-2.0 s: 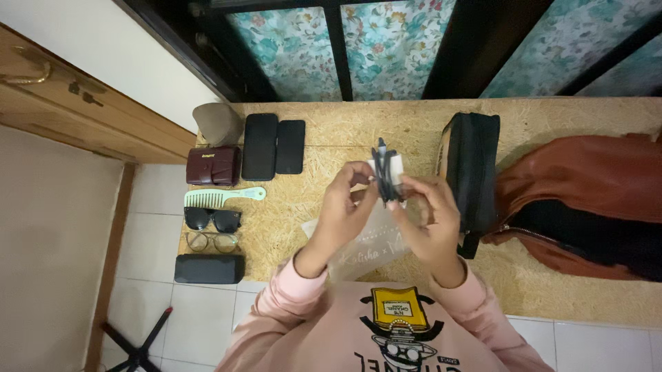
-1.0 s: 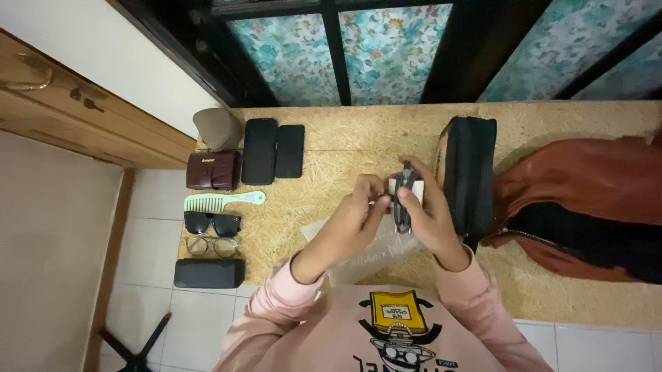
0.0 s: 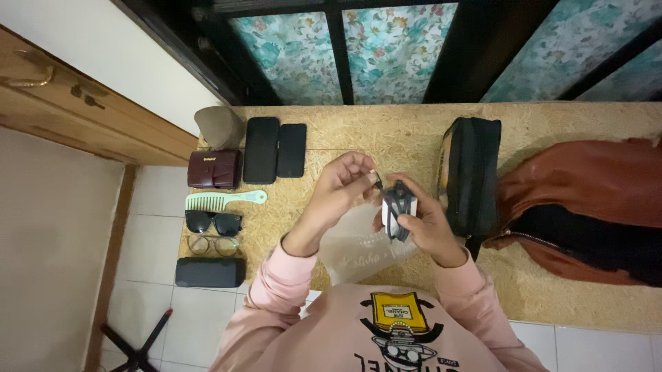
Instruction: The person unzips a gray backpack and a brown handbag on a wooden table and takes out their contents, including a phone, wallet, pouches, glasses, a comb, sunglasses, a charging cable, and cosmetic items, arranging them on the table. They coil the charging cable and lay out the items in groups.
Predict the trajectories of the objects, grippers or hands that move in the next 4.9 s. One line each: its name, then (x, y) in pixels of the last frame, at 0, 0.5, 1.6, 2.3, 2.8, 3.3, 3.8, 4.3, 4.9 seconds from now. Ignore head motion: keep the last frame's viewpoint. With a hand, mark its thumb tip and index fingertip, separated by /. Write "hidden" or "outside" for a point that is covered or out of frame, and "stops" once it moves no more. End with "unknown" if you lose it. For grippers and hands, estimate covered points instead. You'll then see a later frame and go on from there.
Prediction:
white charger with black cable: (398, 210) (396, 210) (323, 223) (260, 219) (261, 221) (258, 216) stops
translucent plastic zip pouch: (364, 246) (364, 246) (364, 246) (367, 232) (379, 232) stops
left hand: (373, 178)/(374, 166) (379, 182)/(380, 168) (357, 233)/(330, 208) (282, 228)/(257, 213) (279, 231)/(263, 214) (286, 218)/(258, 207) (282, 208)/(263, 206) stops
right hand: (399, 217)/(389, 177) (387, 214)/(388, 181) (355, 203)/(350, 181) (404, 197)/(396, 190) (413, 204)/(407, 198) (404, 213)/(398, 205) (398, 216)/(392, 209) stops

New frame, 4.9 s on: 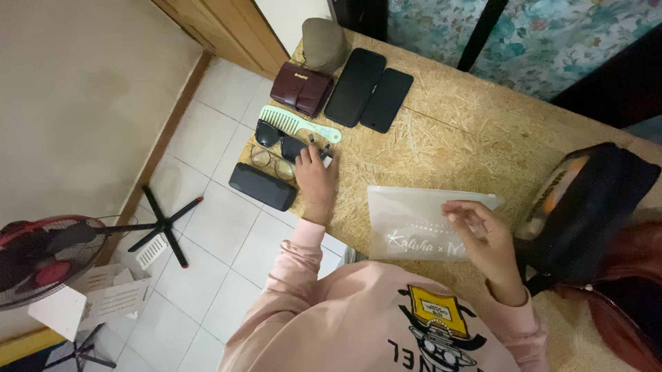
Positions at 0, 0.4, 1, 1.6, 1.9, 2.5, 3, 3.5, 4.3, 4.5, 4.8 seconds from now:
white charger with white cable: hidden hidden hidden hidden hidden (455, 245) (456, 242) (456, 237) (450, 232) (447, 233) (450, 219)
translucent plastic zip pouch: (430, 223) (430, 223) (429, 224) (438, 253) (453, 260) (457, 254) (470, 261) stops
left hand: (337, 155)/(317, 146) (334, 168)/(307, 149) (379, 209)/(378, 192) (402, 248)/(412, 245) (421, 255)/(446, 235) (442, 252)/(455, 227) (449, 243)/(451, 234) (444, 229)/(453, 215) (436, 225)/(456, 213) (435, 231)/(452, 221) (430, 213)/(444, 200)
right hand: (452, 219)/(449, 209) (464, 220)/(462, 210) (471, 241)/(480, 222) (445, 281)/(452, 275) (460, 272)/(458, 258) (459, 255)/(463, 246) (454, 249)/(471, 231) (452, 241)/(468, 230) (449, 244)/(465, 235) (450, 243)/(457, 228) (520, 238)/(505, 236)

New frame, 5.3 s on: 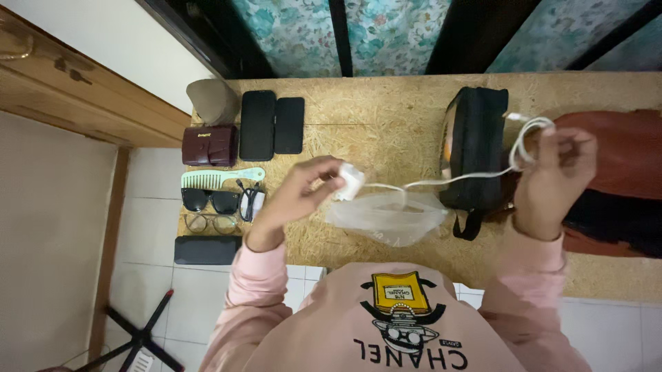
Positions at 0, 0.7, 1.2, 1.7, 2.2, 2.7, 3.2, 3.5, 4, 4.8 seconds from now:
white charger with white cable: (350, 182) (379, 114) (325, 46) (199, 32) (405, 116) (404, 186) (387, 147) (352, 112) (407, 199) (393, 185)
left hand: (342, 183)/(350, 172) (365, 121)/(372, 101) (311, 59)/(312, 38) (188, 39)/(193, 29) (392, 119)/(395, 101) (394, 191)/(407, 174) (379, 151)/(382, 133) (351, 118)/(347, 102) (390, 204)/(406, 189) (379, 191)/(389, 169)
right hand: (550, 127)/(553, 134) (384, 174)/(395, 124) (397, 178)/(381, 180) (466, 199)/(457, 210) (396, 190)/(388, 170) (428, 178)/(428, 162) (403, 184)/(384, 191) (380, 215)/(367, 208) (419, 178)/(419, 166) (407, 155)/(404, 156)

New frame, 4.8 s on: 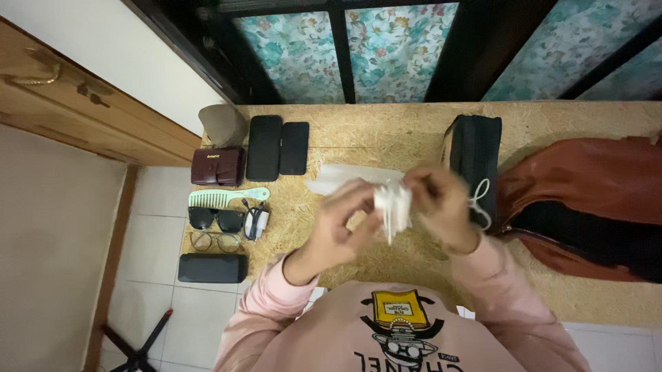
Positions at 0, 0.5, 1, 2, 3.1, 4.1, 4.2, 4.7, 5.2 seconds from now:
white charger with white cable: (393, 207) (397, 200) (402, 213) (397, 231) (368, 173) (380, 202) (388, 221) (394, 232) (398, 237)
left hand: (379, 212)/(389, 191) (391, 200)/(396, 185) (393, 218)/(401, 199) (390, 231)/(401, 222) (363, 175)/(363, 165) (374, 200)/(375, 185) (383, 219)/(390, 203) (386, 232)/(394, 217) (389, 239)/(400, 223)
right hand: (406, 177)/(404, 178) (407, 239)/(400, 228) (402, 189)/(398, 192) (423, 229)/(413, 220) (396, 242)/(389, 238) (396, 253)/(385, 238) (403, 245)/(396, 234) (425, 230)/(419, 220) (416, 216)/(420, 206)

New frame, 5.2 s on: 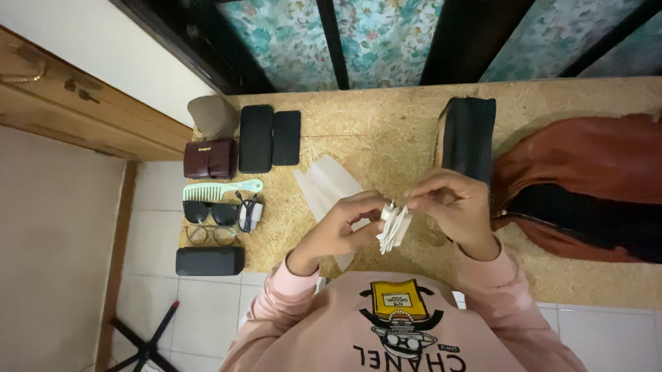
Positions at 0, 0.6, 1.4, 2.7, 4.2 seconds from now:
white charger with white cable: (394, 225) (384, 221) (384, 226) (378, 220) (280, 213)
translucent plastic zip pouch: (331, 196) (331, 196) (331, 196) (331, 196) (346, 203)
left hand: (385, 227)/(395, 211) (373, 220)/(385, 203) (375, 231)/(386, 214) (381, 235)/(390, 212) (297, 221)/(280, 205)
right hand: (412, 203)/(416, 193) (401, 219)/(404, 206) (400, 231)/(391, 211) (396, 225)/(392, 213) (386, 214)/(383, 203)

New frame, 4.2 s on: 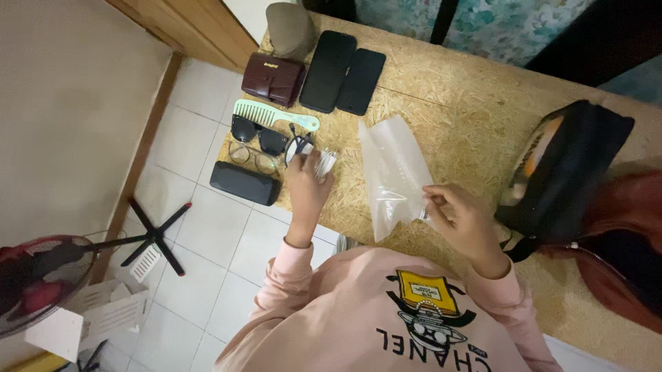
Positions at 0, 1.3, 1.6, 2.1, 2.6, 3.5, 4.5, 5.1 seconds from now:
translucent plastic zip pouch: (395, 178) (408, 170) (409, 190) (385, 256) (378, 318) outside outside outside
black toiletry bag: (565, 172) (565, 172) (565, 172) (565, 172) (565, 172) (565, 172) (565, 172) (545, 171)
left hand: (329, 174)/(318, 153) (361, 175)/(364, 176) (358, 168)/(341, 149) (328, 180)/(329, 180) (319, 242)/(302, 225) (490, 345)/(501, 341) (460, 181)/(450, 155) (467, 188)/(459, 183)
right hand: (427, 201)/(428, 190) (452, 192)/(451, 190) (454, 217)/(455, 209) (449, 290)/(459, 271) (418, 338)/(422, 325) outside outside (541, 252)/(554, 243)

